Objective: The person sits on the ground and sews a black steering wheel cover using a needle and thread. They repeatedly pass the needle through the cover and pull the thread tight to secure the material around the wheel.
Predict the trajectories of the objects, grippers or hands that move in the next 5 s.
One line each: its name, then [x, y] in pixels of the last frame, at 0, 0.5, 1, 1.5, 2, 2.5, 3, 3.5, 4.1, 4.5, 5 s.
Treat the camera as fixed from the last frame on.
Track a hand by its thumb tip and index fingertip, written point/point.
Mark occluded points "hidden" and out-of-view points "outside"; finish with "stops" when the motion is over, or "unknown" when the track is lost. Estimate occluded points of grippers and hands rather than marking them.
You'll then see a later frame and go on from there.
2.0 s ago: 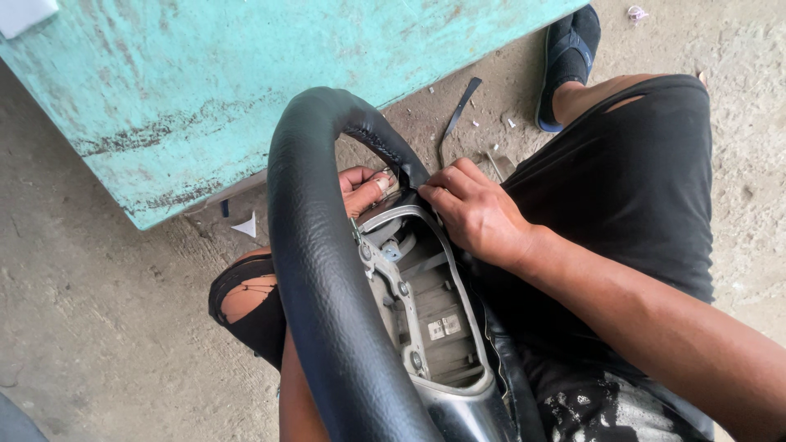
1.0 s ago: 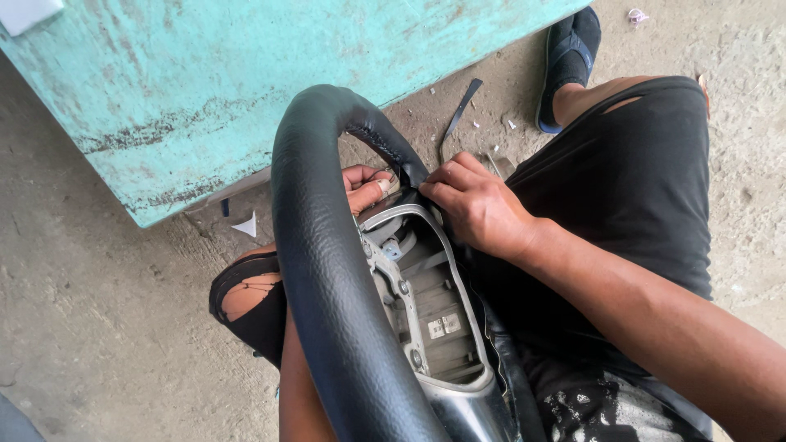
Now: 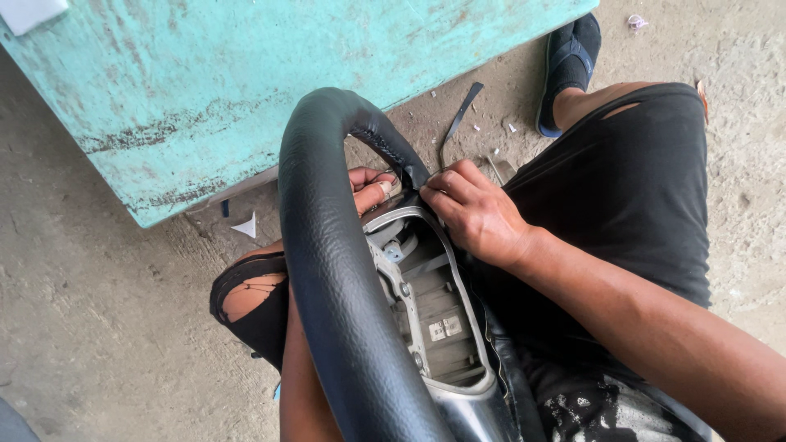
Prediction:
steering wheel with black leather cover: [386, 282] [385, 282] [385, 284] [342, 246] [382, 271] [437, 279] [455, 266] [435, 276] [397, 288] [380, 289] [383, 287]
left hand: [385, 188]/[391, 185] [384, 186]/[391, 181] [389, 189]/[395, 183] [369, 189]/[373, 184] [378, 186]/[384, 185] [397, 178]/[402, 178] [395, 173]/[401, 180] [391, 176]/[396, 184] [383, 186]/[391, 183] [374, 191]/[381, 187] [380, 189]/[387, 182]
right hand: [441, 211]/[422, 190] [441, 209]/[423, 189] [436, 206]/[424, 188] [419, 207]/[418, 197] [447, 214]/[436, 195] [404, 208]/[390, 199] [374, 156]/[376, 170] [371, 160]/[371, 170] [382, 201]/[360, 203] [368, 206]/[370, 200] [414, 199]/[414, 196]

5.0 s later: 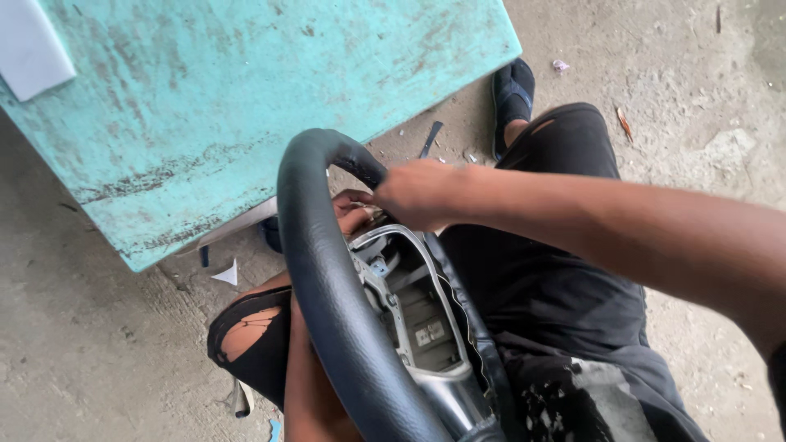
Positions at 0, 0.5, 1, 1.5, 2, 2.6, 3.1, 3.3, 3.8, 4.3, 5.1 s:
steering wheel with black leather cover: [378, 301] [363, 299] [374, 296] [392, 285] [394, 283] [408, 277] [402, 279] [399, 281] [387, 285] [385, 286] [380, 290]
needle with black thread: hidden [418, 203] [377, 210] [389, 206] [390, 202] [411, 185] [402, 199] [400, 197] [412, 173] [486, 155] [451, 184]
left hand: [368, 211]/[373, 206] [365, 213]/[373, 207] [368, 210]/[376, 207] [373, 207]/[380, 207] [375, 207]/[384, 202] [401, 206]/[400, 205] [384, 201]/[383, 201] [375, 204]/[382, 196] [359, 195]/[368, 204] [352, 189]/[359, 196] [375, 204]/[377, 206]
right hand: [400, 215]/[400, 213] [413, 190]/[422, 202] [380, 216]/[393, 210] [398, 201]/[404, 193] [399, 208]/[406, 205] [410, 203]/[420, 203] [418, 179]/[418, 165] [404, 188]/[403, 180] [419, 164]/[430, 164] [578, 122]/[599, 135] [463, 196]/[461, 160]

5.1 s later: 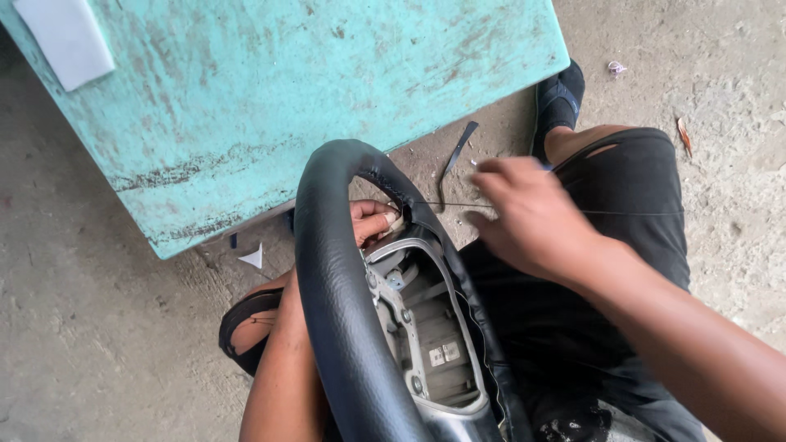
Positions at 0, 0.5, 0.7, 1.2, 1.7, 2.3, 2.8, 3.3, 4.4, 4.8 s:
steering wheel with black leather cover: [391, 304] [390, 307] [389, 308] [377, 313] [365, 315] [356, 316] [357, 315] [352, 316] stops
needle with black thread: [473, 206] [433, 196] [432, 197] [438, 211] [404, 217] [393, 219] [390, 224] [390, 219] stops
left hand: [394, 216]/[396, 217] [347, 207]/[359, 205] [346, 198]/[348, 217] [355, 202]/[358, 211] [396, 213]/[396, 206] [393, 218]/[388, 221] [394, 207]/[391, 214] [390, 206]/[385, 220] [390, 207]/[386, 212] [391, 207]/[387, 212]
right hand: [485, 221]/[487, 182] [476, 173]/[472, 194] [479, 145]/[480, 169] [437, 162]/[441, 177] [424, 217]/[427, 206] [413, 215]/[426, 208] stops

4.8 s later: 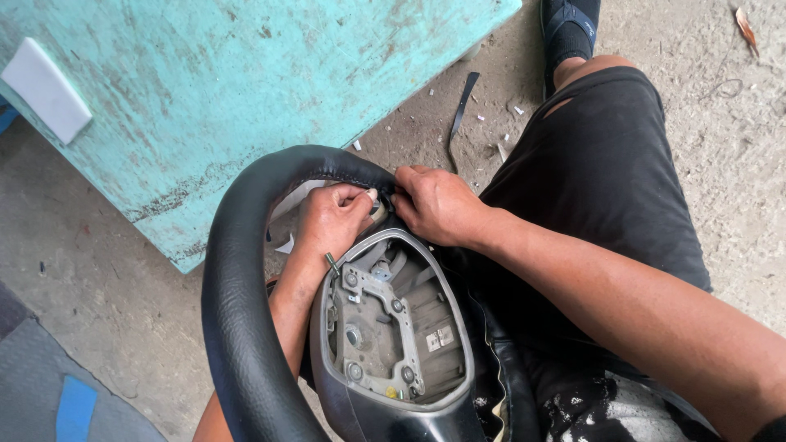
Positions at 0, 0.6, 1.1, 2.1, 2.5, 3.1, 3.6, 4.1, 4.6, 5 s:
steering wheel with black leather cover: [346, 309] [347, 308] [377, 298] [382, 304] [383, 301] [389, 297] [378, 299] stops
left hand: [371, 194]/[371, 198] [374, 194]/[372, 209] [382, 196]/[391, 203] [306, 280]/[317, 265] [294, 360]/[307, 357] [314, 389]/[333, 384] [333, 221]/[337, 212] [379, 194]/[372, 184] [372, 198]/[368, 188] [373, 193]/[367, 182]
right hand: [395, 202]/[405, 193] [389, 192]/[405, 191] [396, 190]/[415, 195] [388, 190]/[410, 193] [393, 192]/[414, 194] [401, 191]/[420, 187] [395, 192]/[414, 190] [389, 194]/[408, 190] stops

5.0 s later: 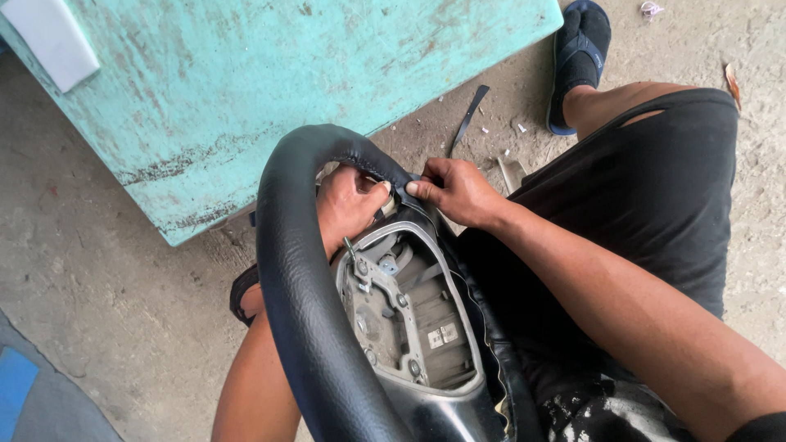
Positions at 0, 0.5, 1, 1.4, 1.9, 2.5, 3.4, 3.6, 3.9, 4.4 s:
steering wheel with black leather cover: [373, 295] [377, 297] [373, 294] [372, 294] [378, 294] [382, 293] [385, 297] [385, 293] [400, 290] [397, 289]
left hand: [382, 187]/[377, 175] [386, 185]/[380, 173] [384, 187]/[379, 175] [385, 189]/[381, 176] [384, 188]/[378, 169] [386, 185]/[378, 172] [392, 183]/[381, 174] [386, 204]/[386, 214] [361, 182]/[366, 185] [349, 177]/[343, 187]

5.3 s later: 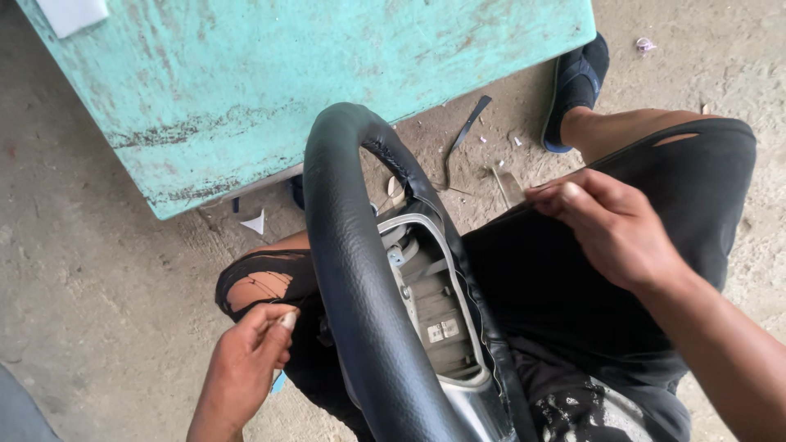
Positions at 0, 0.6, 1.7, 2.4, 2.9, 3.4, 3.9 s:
needle with black thread: [497, 200] [599, 218] [455, 172] [422, 184] [422, 183] [417, 182] [413, 182]
left hand: [287, 316]/[295, 316] [259, 357]/[261, 353] [396, 192]/[397, 193] [386, 189]/[395, 187] [385, 191]/[395, 185] [381, 198]/[395, 190] [375, 193]/[395, 193]
right hand: [568, 188]/[548, 195] [723, 237]/[711, 233] [476, 191]/[484, 187] [432, 191]/[438, 190] [428, 191]/[435, 189] [424, 188]/[434, 187] [420, 187]/[430, 183]

